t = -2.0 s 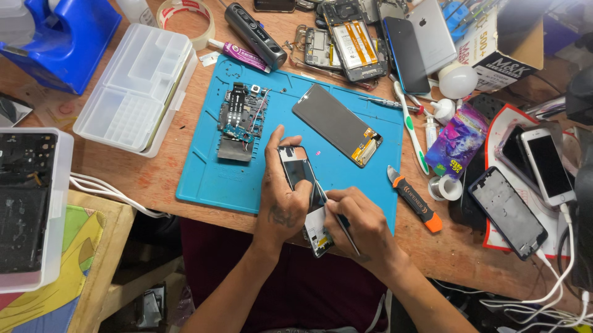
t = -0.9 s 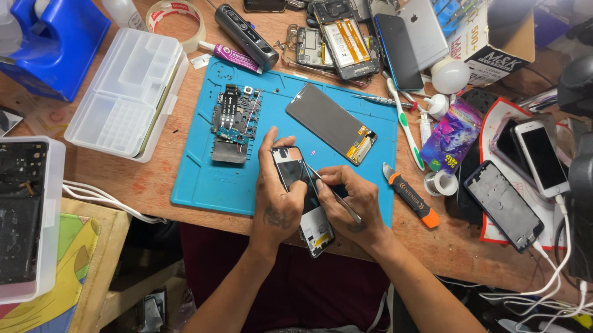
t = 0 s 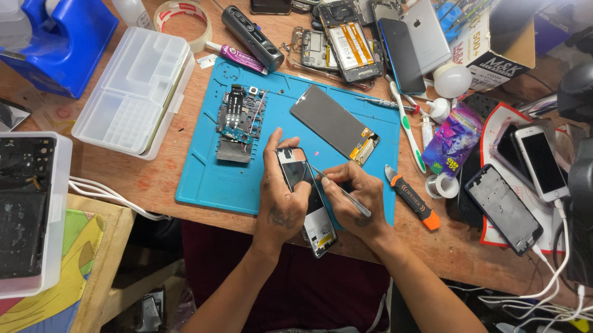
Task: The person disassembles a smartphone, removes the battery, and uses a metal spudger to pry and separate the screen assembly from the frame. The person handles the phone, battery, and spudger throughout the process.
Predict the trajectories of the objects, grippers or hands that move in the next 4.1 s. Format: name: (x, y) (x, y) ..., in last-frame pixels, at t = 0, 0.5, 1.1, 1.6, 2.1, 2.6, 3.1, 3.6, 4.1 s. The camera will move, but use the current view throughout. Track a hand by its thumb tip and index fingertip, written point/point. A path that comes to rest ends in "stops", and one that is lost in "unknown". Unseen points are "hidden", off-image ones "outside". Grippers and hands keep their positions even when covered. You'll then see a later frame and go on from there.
smartphone frame with black panel and yellow strip: (307, 202) (306, 199) (306, 200) (306, 201) (306, 200) (307, 201) (305, 203) (310, 213) (314, 212)
metal tweezers: (343, 192) (346, 185) (337, 183) (327, 187) (330, 197) (331, 196) (351, 167) (352, 164) (344, 172)
left hand: (301, 184)/(279, 130) (300, 182)/(278, 130) (299, 184)/(276, 130) (300, 182)/(277, 130) (299, 185)/(278, 131) (299, 184)/(276, 131) (296, 190)/(280, 133) (305, 204)/(291, 135) (309, 205)/(296, 136)
right hand: (325, 177)/(329, 179) (326, 170)/(331, 172) (319, 170)/(325, 172) (315, 177)/(323, 173) (318, 185)/(326, 183) (320, 184)/(328, 182) (331, 162)/(324, 155) (321, 165)/(328, 159) (321, 165)/(327, 163)

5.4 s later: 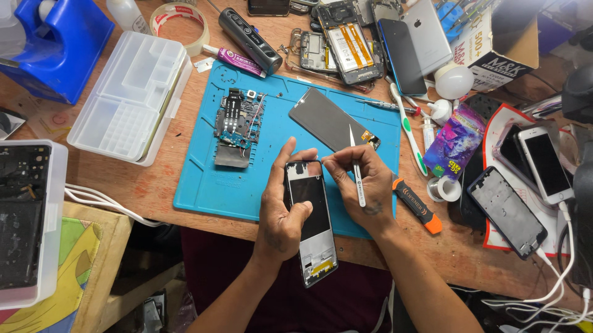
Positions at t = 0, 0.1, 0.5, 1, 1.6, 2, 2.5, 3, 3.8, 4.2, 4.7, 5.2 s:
smartphone frame with black panel and yellow strip: (311, 222) (312, 223) (313, 224) (313, 225) (282, 208) (259, 212) (241, 219) (294, 224) (306, 224) (310, 224) (305, 223) (312, 228)
metal tweezers: (357, 167) (355, 167) (351, 172) (347, 172) (352, 185) (388, 202) (339, 205) (388, 227) (358, 194) (355, 195) stops
left hand: (304, 212)/(293, 141) (304, 214)/(294, 140) (306, 215)/(299, 143) (307, 215)/(300, 143) (272, 200)/(238, 135) (248, 208)/(202, 141) (231, 214)/(184, 137) (284, 209)/(275, 142) (298, 207)/(292, 148) (303, 204)/(290, 146) (301, 257)/(263, 204) (291, 271)/(312, 227)
right hand: (328, 164)/(337, 159) (325, 166)/(336, 160) (327, 166)/(335, 164) (328, 167)/(335, 164) (331, 188)/(335, 180) (359, 200)/(349, 193) (324, 212)/(318, 198) (391, 225)/(357, 199) (337, 186)/(341, 182) stops

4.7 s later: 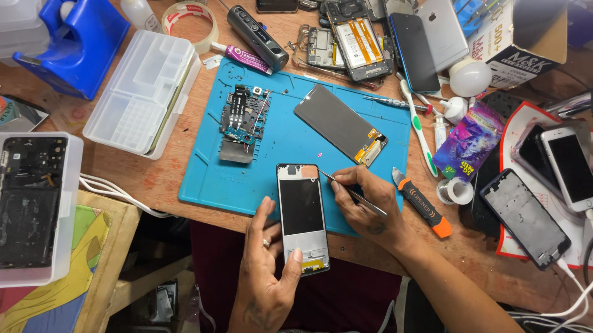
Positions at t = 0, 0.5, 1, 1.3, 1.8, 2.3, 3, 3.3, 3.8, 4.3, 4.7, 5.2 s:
smartphone frame with black panel and yellow strip: (303, 219) (311, 224) (314, 218) (320, 223) (311, 221) (306, 224) stops
metal tweezers: (355, 194) (352, 195) (352, 194) (351, 196) (354, 195) (361, 188) (350, 187) (349, 191) (348, 195) (349, 193) (343, 196) (333, 200)
green grasshopper: hidden hidden hidden hidden (310, 298) (310, 298) (310, 298) hidden hidden hidden (323, 306) (289, 239)
left hand: (297, 253)/(263, 200) (289, 266)/(310, 224) (309, 234)/(303, 205) (306, 221)/(304, 209) (295, 221)/(307, 204) (296, 220)/(303, 206) (283, 229)/(307, 210) (315, 326)/(325, 314) (326, 306)/(323, 298) (330, 307)/(322, 306) (321, 286)/(309, 300) (274, 223)/(253, 248)
right hand: (334, 184)/(340, 180) (333, 185)/(339, 181) (332, 184)/(338, 181) (332, 185)/(338, 180) (335, 186)/(338, 179) (342, 178)/(344, 176) (333, 181)/(331, 171) (330, 184)/(328, 175) (329, 190)/(328, 180) (330, 189)/(328, 175) (351, 204)/(325, 178) (352, 202)/(345, 178)

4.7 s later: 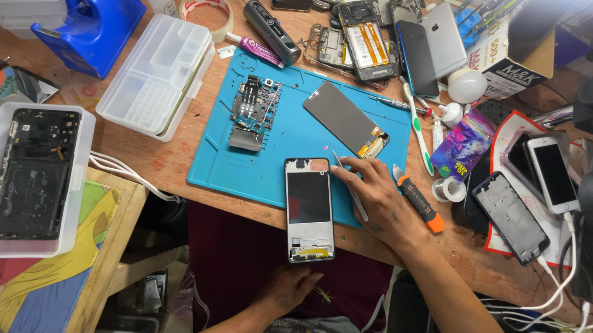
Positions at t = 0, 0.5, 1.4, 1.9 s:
green grasshopper: (322, 294) (303, 216) (301, 177) (296, 160)
left hand: (318, 277)/(305, 290) (286, 203)/(262, 228) (293, 156)/(277, 189) (289, 168)/(286, 149)
right hand: (357, 195)/(334, 166) (362, 188)/(358, 164) (311, 186)/(312, 170) (314, 164)/(313, 149)

